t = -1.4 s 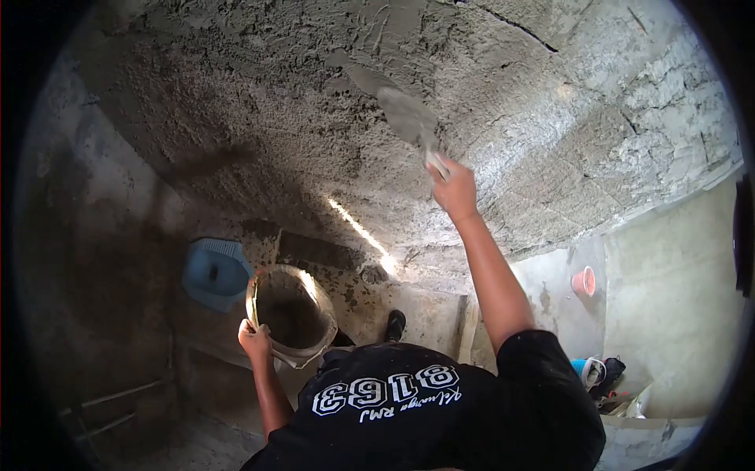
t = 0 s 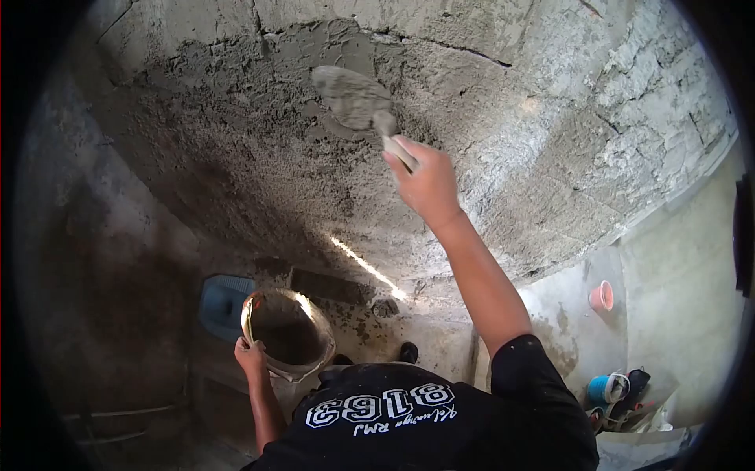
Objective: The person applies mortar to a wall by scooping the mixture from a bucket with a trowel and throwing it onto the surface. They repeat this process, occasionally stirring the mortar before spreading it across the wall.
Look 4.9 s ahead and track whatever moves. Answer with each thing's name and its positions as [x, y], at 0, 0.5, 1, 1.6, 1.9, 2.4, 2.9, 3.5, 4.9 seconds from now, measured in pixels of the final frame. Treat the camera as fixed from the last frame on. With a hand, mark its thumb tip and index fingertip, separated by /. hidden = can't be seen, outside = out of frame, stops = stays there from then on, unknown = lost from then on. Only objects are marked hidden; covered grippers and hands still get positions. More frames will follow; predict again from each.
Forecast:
mortar-coated orange bucket: [288, 333] [284, 317] [292, 301] [311, 318] [288, 319] [295, 317] [312, 327] [294, 387] [283, 339]
wooden-handled trowel: [366, 110] [408, 211] [328, 286] [324, 328] [302, 332] [359, 317] [378, 321] [423, 120] [403, 138]
left hand: [257, 345]/[254, 345] [249, 321]/[245, 323] [258, 299]/[257, 292] [295, 314]/[289, 310] [266, 329]/[257, 329] [262, 331]/[256, 335] [282, 360]/[274, 362] [271, 419]/[268, 423] [255, 356]/[249, 357]
right hand: [389, 158]/[397, 146] [424, 258]/[427, 247] [347, 309]/[339, 297] [328, 341]/[330, 337] [317, 347]/[306, 338] [407, 338]/[389, 316] [415, 320]/[409, 308] [468, 151]/[445, 153] [426, 200]/[430, 173]

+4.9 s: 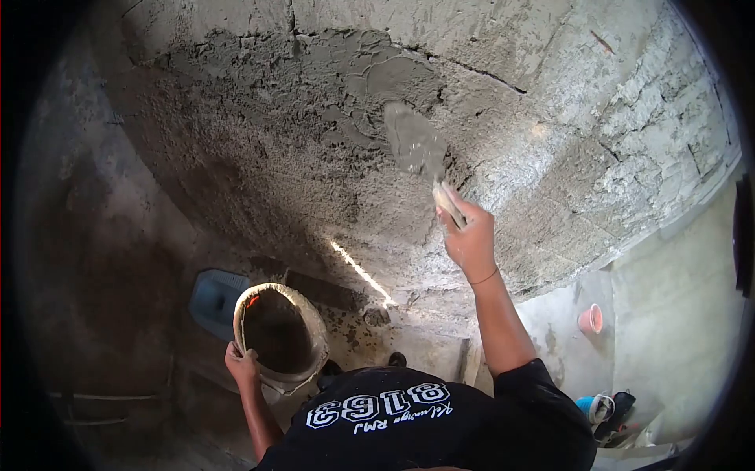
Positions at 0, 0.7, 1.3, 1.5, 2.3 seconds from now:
wooden-handled trowel: [421, 151] [466, 136] [379, 158] [401, 105] [372, 88]
right hand: [438, 211]/[444, 186] [468, 202]/[481, 180] [404, 211]/[407, 187] [416, 158]/[421, 137] [390, 141]/[397, 121]

